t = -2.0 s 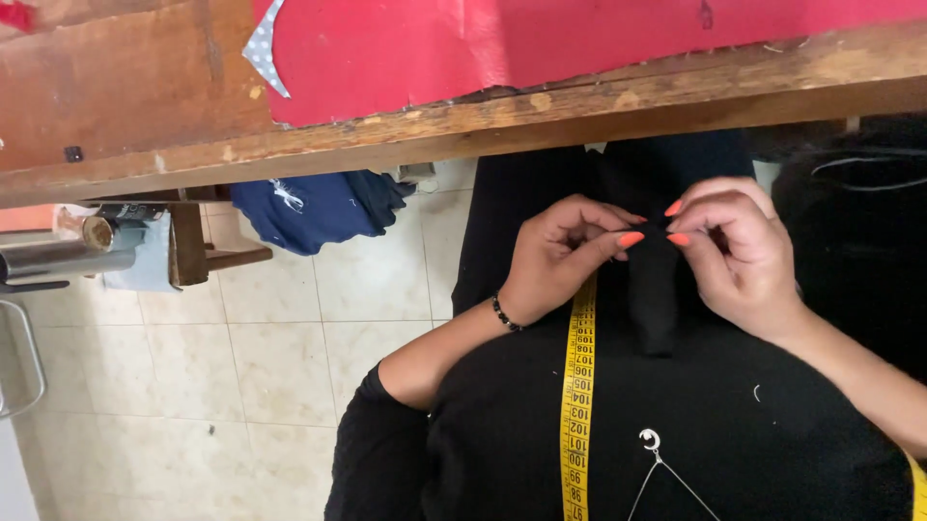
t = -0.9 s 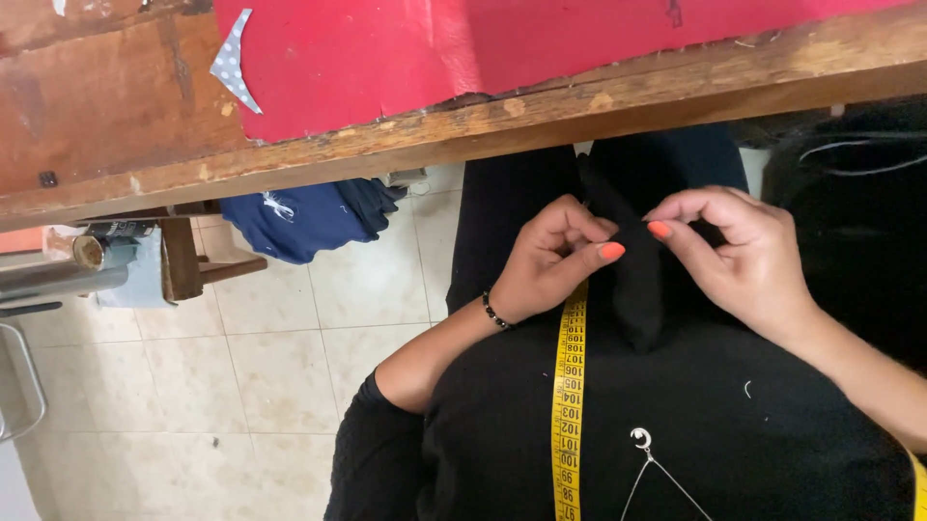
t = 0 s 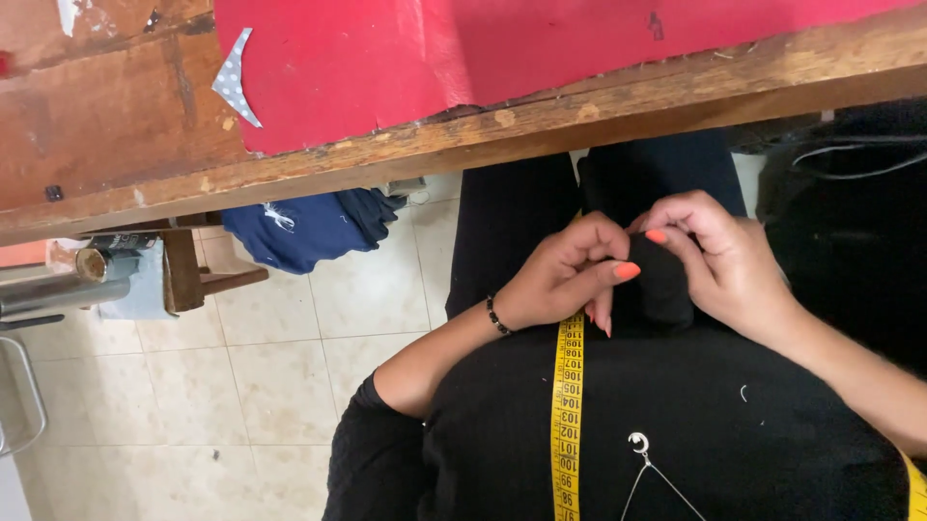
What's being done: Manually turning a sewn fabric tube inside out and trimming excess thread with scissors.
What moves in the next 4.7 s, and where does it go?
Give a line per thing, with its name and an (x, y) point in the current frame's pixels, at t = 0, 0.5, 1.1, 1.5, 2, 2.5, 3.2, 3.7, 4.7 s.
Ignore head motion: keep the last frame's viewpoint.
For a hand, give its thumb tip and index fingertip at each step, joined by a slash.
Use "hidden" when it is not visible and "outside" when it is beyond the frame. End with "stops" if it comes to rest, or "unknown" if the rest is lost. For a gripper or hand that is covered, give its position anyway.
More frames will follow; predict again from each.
black fabric tube: (652, 260) (638, 246) (646, 223) (658, 244) (656, 206) (658, 207) (646, 217) (668, 199) (667, 208)
left hand: (625, 265)/(620, 259) (606, 244)/(614, 237) (629, 240)/(625, 223) (639, 250)/(639, 249) (605, 184)/(597, 181) (602, 179)/(589, 186) (616, 190)/(599, 195) stops
right hand: (658, 229)/(651, 225) (667, 244)/(665, 244) (667, 213)/(667, 209) (664, 207)/(660, 207) (741, 196)/(674, 159) (720, 213)/(735, 201) (674, 242)/(678, 204) (737, 204)/(714, 187) (697, 238)/(731, 221)

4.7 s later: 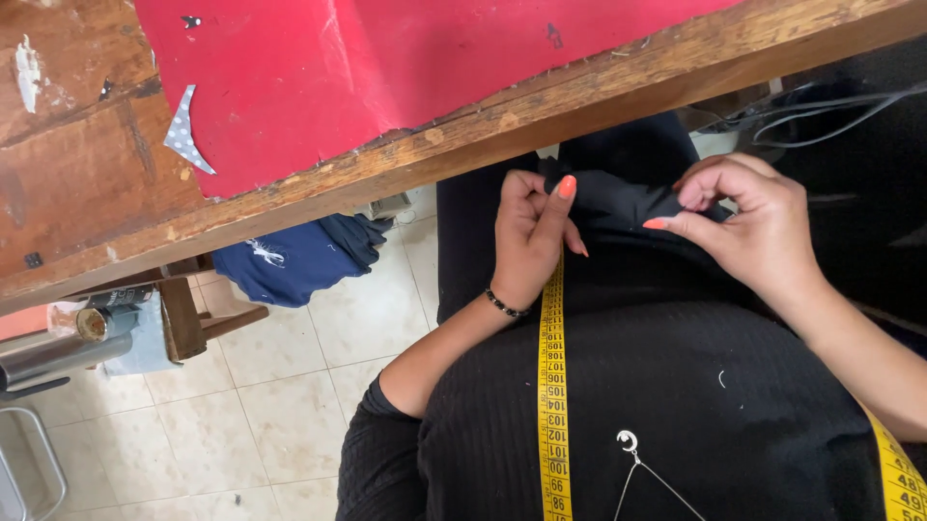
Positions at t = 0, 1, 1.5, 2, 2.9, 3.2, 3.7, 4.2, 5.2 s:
black fabric tube: (620, 200) (637, 243) (635, 242) (616, 244) (628, 259) (629, 264) (640, 187) (619, 228) outside
left hand: (568, 186)/(548, 198) (609, 243)/(623, 226) (614, 231)/(609, 222) (595, 220)/(587, 215) (623, 247)/(624, 222) (635, 250)/(621, 219) (609, 214)/(618, 184) (597, 225)/(586, 251) outside
right hand: (654, 224)/(683, 204) (650, 222)/(643, 204) (644, 215)/(646, 206) (633, 213)/(641, 206) (639, 240)/(632, 202) (642, 256)/(637, 225) (688, 186)/(692, 166) (651, 217)/(679, 211) (290, 103)/(321, 149)

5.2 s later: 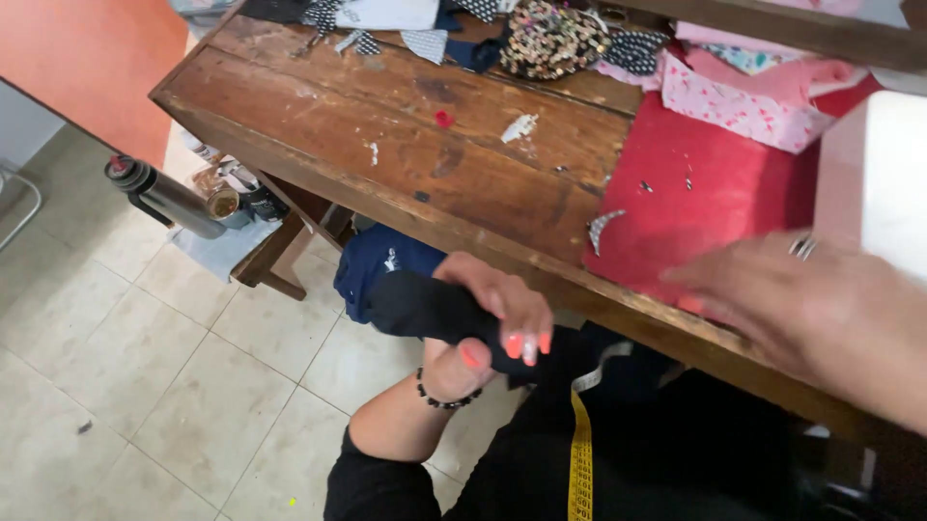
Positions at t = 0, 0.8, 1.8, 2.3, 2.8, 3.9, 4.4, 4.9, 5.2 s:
black fabric tube: (442, 311) (410, 211) (438, 310) (464, 322) (552, 318) (869, 421) (818, 443) (814, 436) (855, 426)
metal forceps with ring handles: hidden (542, 18) (542, 18) (578, 53) hidden (750, 488) (745, 479) (717, 477) (749, 515)
left hand: (492, 354)/(500, 308) (437, 208)/(440, 200) (464, 331)/(473, 298) (526, 362)/(499, 309) (523, 277)/(570, 257) (915, 486)/outside outside/(906, 330) (792, 401)/(858, 404) (824, 448)/(829, 424)
right hand: (689, 264)/(704, 303) (615, 30)/(599, 20) (655, 8)/(671, 7) (603, 80)/(615, 53) unknown

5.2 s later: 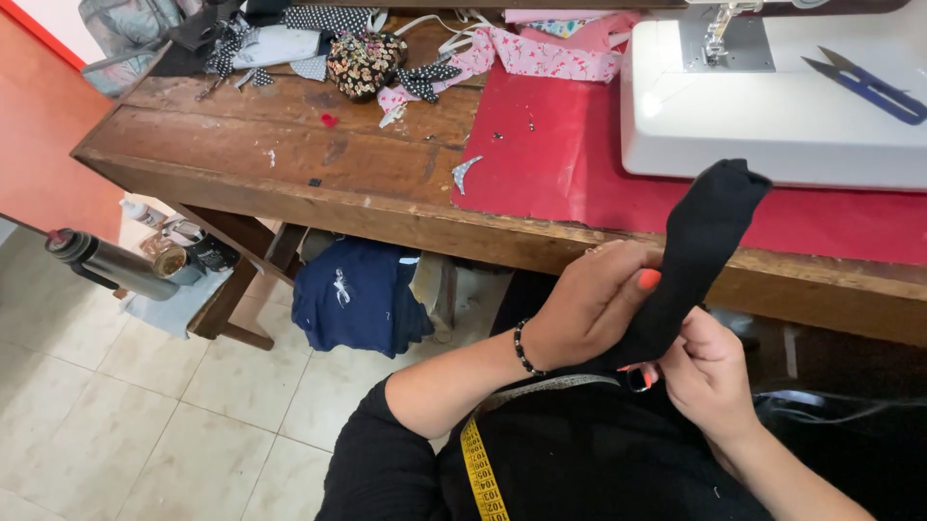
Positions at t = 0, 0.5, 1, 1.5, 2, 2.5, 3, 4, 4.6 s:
black fabric tube: (691, 268) (707, 269) (726, 266) (722, 257) (731, 241) (744, 252) (656, 273) (643, 293) (467, 285)
metal forceps with ring handles: (637, 375) (653, 385) (679, 400) (704, 418) (701, 410) (681, 383) (662, 370) (644, 371) (653, 307)
left hand: (650, 277)/(670, 272) (667, 289)/(673, 287) (677, 299)/(693, 267) (674, 279)/(707, 270) (697, 286)/(722, 271) (680, 335)/(699, 320) (652, 303)/(651, 211) (606, 280)/(676, 267) (428, 257)/(460, 240)
right hand: (659, 331)/(651, 345) (678, 337)/(659, 354) (706, 333)/(678, 353) (731, 335)/(694, 358) (730, 330)/(696, 359) (715, 325)/(680, 313) (659, 342)/(650, 346) (646, 345)/(647, 361) (698, 342)/(675, 308)

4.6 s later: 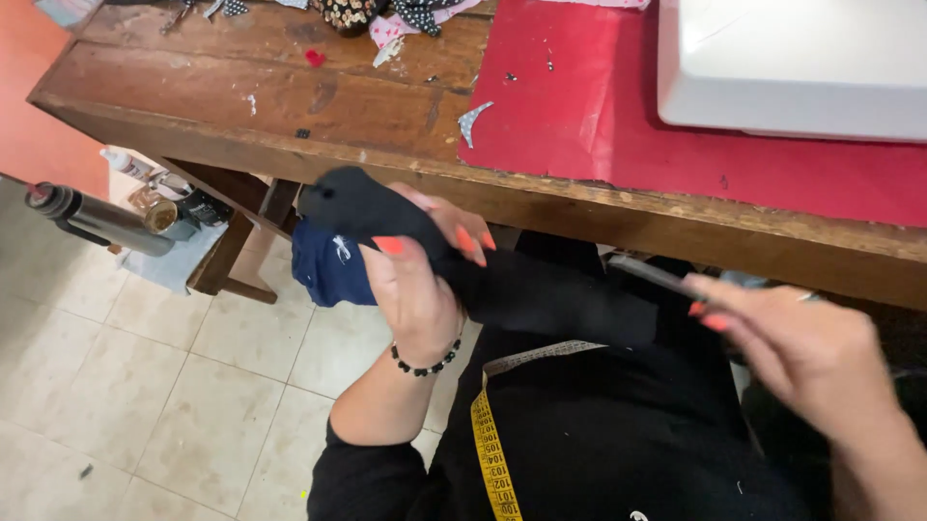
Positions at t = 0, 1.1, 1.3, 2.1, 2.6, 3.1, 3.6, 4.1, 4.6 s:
black fabric tube: (463, 268) (644, 285) (645, 288) (668, 294) (660, 301) (654, 349) (679, 331) (663, 329) (696, 327)
left hand: (417, 237)/(455, 213) (663, 313)/(628, 311) (639, 304)/(622, 316) (645, 299)/(630, 306) (654, 307)/(639, 310) (650, 340)/(636, 343) (633, 289)/(628, 271) (619, 267)/(599, 273) (694, 332)/(688, 303)
right hand: (717, 322)/(695, 285) (669, 310)/(679, 322) (676, 315)/(681, 328) (689, 305)/(693, 316) (668, 308)/(671, 303) (652, 352)/(662, 350) (728, 359)/(744, 370) (710, 383)/(730, 383) (705, 346)/(714, 356)

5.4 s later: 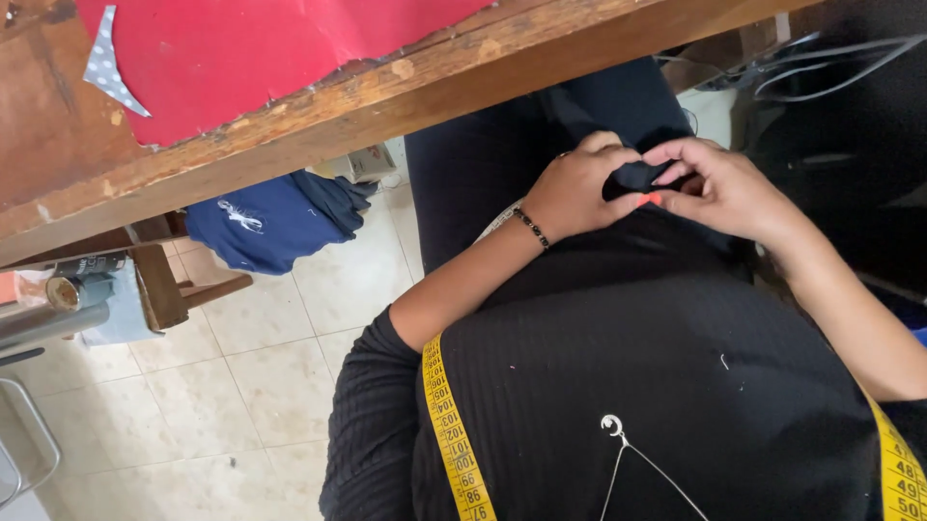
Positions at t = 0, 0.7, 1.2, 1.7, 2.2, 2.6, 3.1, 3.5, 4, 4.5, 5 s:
black fabric tube: (632, 174) (620, 142) (627, 142) (634, 147) (630, 153) (646, 156) (662, 150) (665, 151) (657, 149) (613, 136) (633, 141)
left hand: (638, 194)/(638, 159) (621, 158)/(609, 148) (619, 145)/(612, 153) (642, 155)/(634, 162) (581, 138)/(587, 110) (582, 137)/(582, 120) (670, 165)/(637, 154) (653, 155)/(637, 161) (658, 154)/(655, 159) (563, 120)/(555, 123) (573, 96)/(567, 112)
right hand: (656, 199)/(647, 160) (632, 163)/(637, 159) (640, 155)/(642, 139) (643, 165)/(646, 164) (687, 180)/(687, 167) (758, 176)/(752, 157) (684, 158)/(679, 143) (685, 154)/(685, 146) (654, 167)/(669, 164) (660, 178)/(664, 169) (687, 189)/(694, 185)

